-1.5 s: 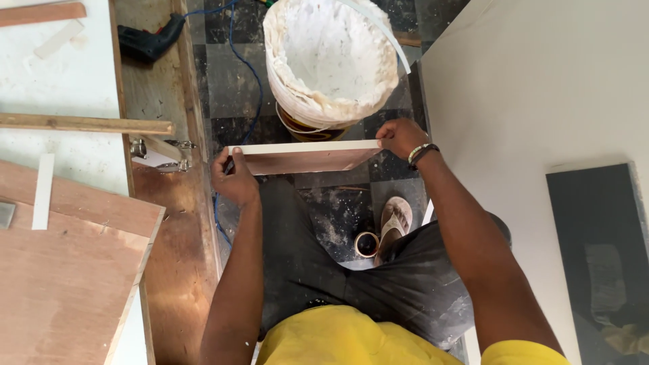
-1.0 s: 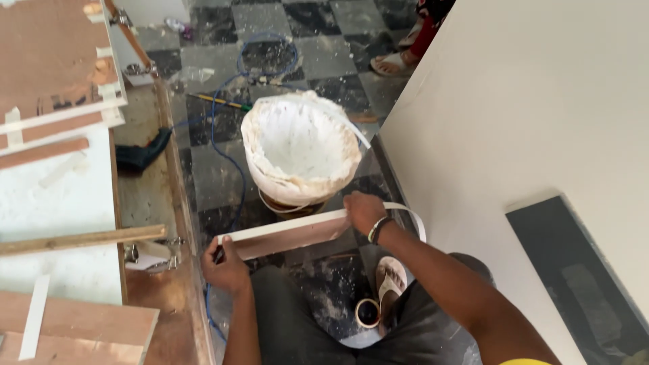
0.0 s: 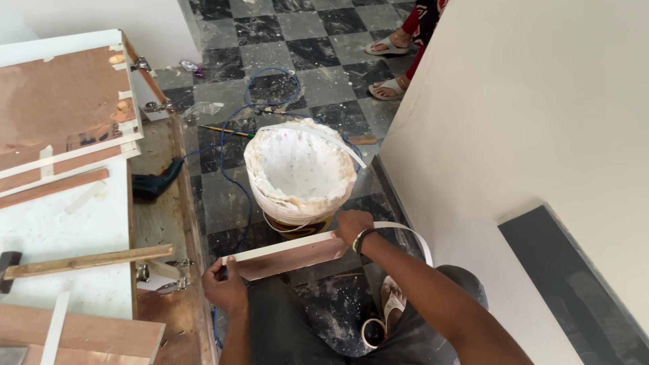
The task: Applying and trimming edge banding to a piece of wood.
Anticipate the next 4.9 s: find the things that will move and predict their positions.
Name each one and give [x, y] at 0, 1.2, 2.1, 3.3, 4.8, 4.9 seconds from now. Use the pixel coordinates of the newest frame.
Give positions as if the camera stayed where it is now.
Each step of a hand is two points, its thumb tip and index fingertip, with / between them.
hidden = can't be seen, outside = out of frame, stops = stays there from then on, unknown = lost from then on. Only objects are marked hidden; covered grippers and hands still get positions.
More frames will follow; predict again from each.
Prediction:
small plywood panel: [288, 259] [274, 267] [262, 274] stops
long white edge banding strip: [319, 237] [389, 228] [360, 231] [364, 229] [352, 228] [354, 228]
left hand: [230, 258]/[220, 261] [346, 244]/[343, 211] [338, 252]/[353, 234] [337, 252]/[352, 232] [335, 245]/[347, 232] [334, 245]/[347, 232]
right hand: [331, 235]/[344, 226] [339, 236]/[348, 233] [469, 228]/[452, 224] [366, 238]/[362, 238] stops

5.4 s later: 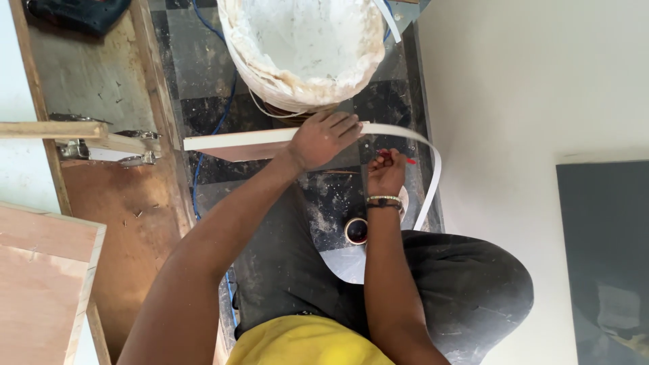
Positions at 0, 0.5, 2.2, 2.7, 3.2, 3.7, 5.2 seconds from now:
small plywood panel: [259, 151] [5, 333] stops
long white edge banding strip: [375, 128] [333, 132] outside outside [31, 228] outside outside
red pen: [398, 158] [444, 152] hidden hidden hidden hidden hidden
left hand: [354, 140]/[357, 125] [300, 133]/[299, 138] outside outside outside outside outside
right hand: [396, 151]/[392, 150] [432, 138]/[424, 133] outside/[182, 9] [115, 50]/[122, 83] outside unknown

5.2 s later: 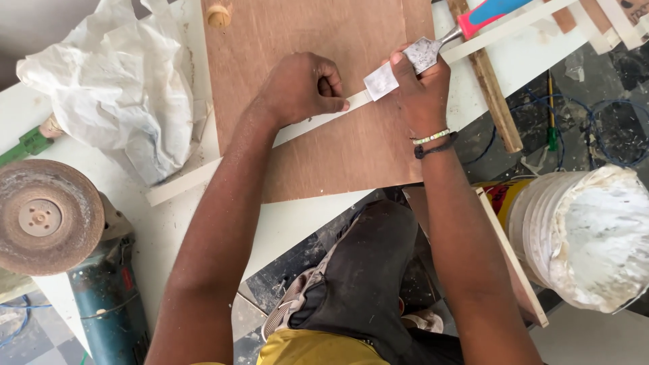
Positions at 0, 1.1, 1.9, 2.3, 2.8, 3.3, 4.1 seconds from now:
chisel with blue and red handle: [446, 39] [443, 45] [472, 10] [478, 10] [470, 11] [463, 11] [479, 16]
wooden-handled hammer: [489, 83] [489, 83] [489, 83] [489, 83] [489, 83] [489, 83] [577, 110]
left hand: [343, 110]/[331, 101] [345, 110]/[333, 101] [505, 17]/[492, 8] [511, 29]/[504, 4] [509, 24]/[496, 5] [500, 21]/[485, 13] [499, 31]/outside
right hand: [395, 54]/[395, 55] [385, 64]/[390, 63] [383, 69]/[389, 75] [379, 71]/[388, 74] [377, 73]/[387, 74] [502, 62]/[480, 62] [598, 110]/[566, 131]

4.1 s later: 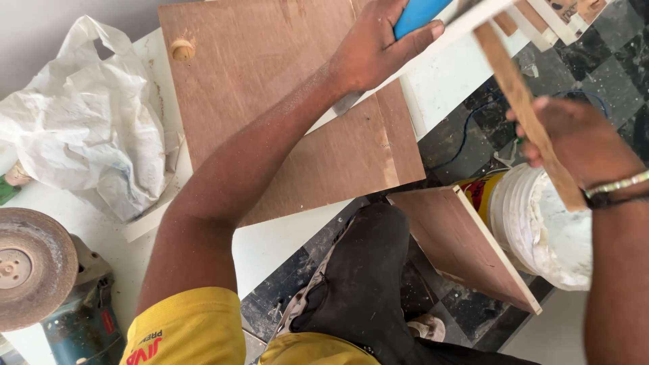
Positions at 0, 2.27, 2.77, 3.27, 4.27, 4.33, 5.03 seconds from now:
small plywood panel: [462, 245] [462, 245] [462, 245] [462, 245] [462, 245] [462, 245] [488, 235]
cut length of white edge banding: hidden hidden outside outside outside outside [521, 241]
chisel with blue and red handle: [411, 20] [416, 21] [340, 9] [331, 32] stops
wooden-handled hammer: [517, 96] hidden [408, 98] stops
left hand: [437, 33]/outside [432, 44]/[424, 36] [347, 12]/outside [422, 112]/[373, 103] outside [87, 298]/[117, 271] [473, 184]/[469, 179]

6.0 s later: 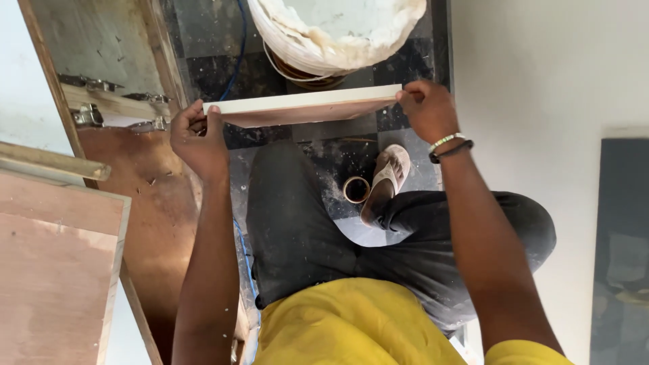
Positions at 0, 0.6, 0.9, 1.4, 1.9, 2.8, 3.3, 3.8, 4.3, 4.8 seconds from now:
small plywood panel: [304, 108] [306, 109] [305, 112] [303, 105] [305, 95] [305, 95] [305, 95] [305, 95] [304, 91] [309, 96]
cut length of white edge banding: [304, 99] [303, 98] [303, 99] [301, 87] [307, 137] [232, 166] [29, 266] [32, 257] [34, 249] [37, 242]
left hand: [214, 108]/[200, 103] [218, 108]/[204, 102] [214, 107]/[204, 104] [214, 99]/[202, 100] [307, 142]/[287, 103] [229, 220]/[201, 204] [49, 293]/[12, 288] [237, 137]/[213, 105] [247, 102]/[225, 63] [252, 96]/[231, 74]
right hand: [397, 97]/[406, 93] [401, 91]/[404, 95] [401, 90]/[404, 95] [395, 96]/[399, 78] [407, 121]/[400, 114] outside outside outside outside outside

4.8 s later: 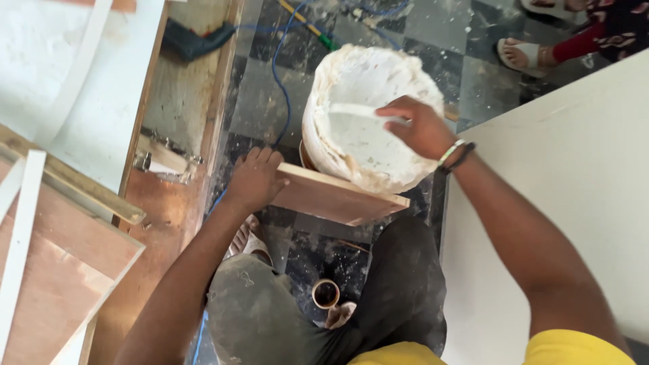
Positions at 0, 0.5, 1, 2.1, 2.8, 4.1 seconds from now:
small plywood panel: [330, 197] [330, 200] [327, 201] [344, 207] [354, 198] [401, 219]
white glue spreader strip: [365, 112] [407, 126] [382, 186] [485, 198] [477, 243] [460, 235]
left hand: [287, 185]/[278, 164] [287, 188]/[279, 170] [290, 186]/[280, 167] [306, 209]/[298, 187] [316, 210]/[313, 195] [363, 238]/[379, 219]
right hand: [387, 126]/[380, 114] [433, 154]/[423, 140] [374, 165]/[357, 156] [472, 223]/[473, 205] [473, 257]/[458, 246] [452, 260]/[468, 245]

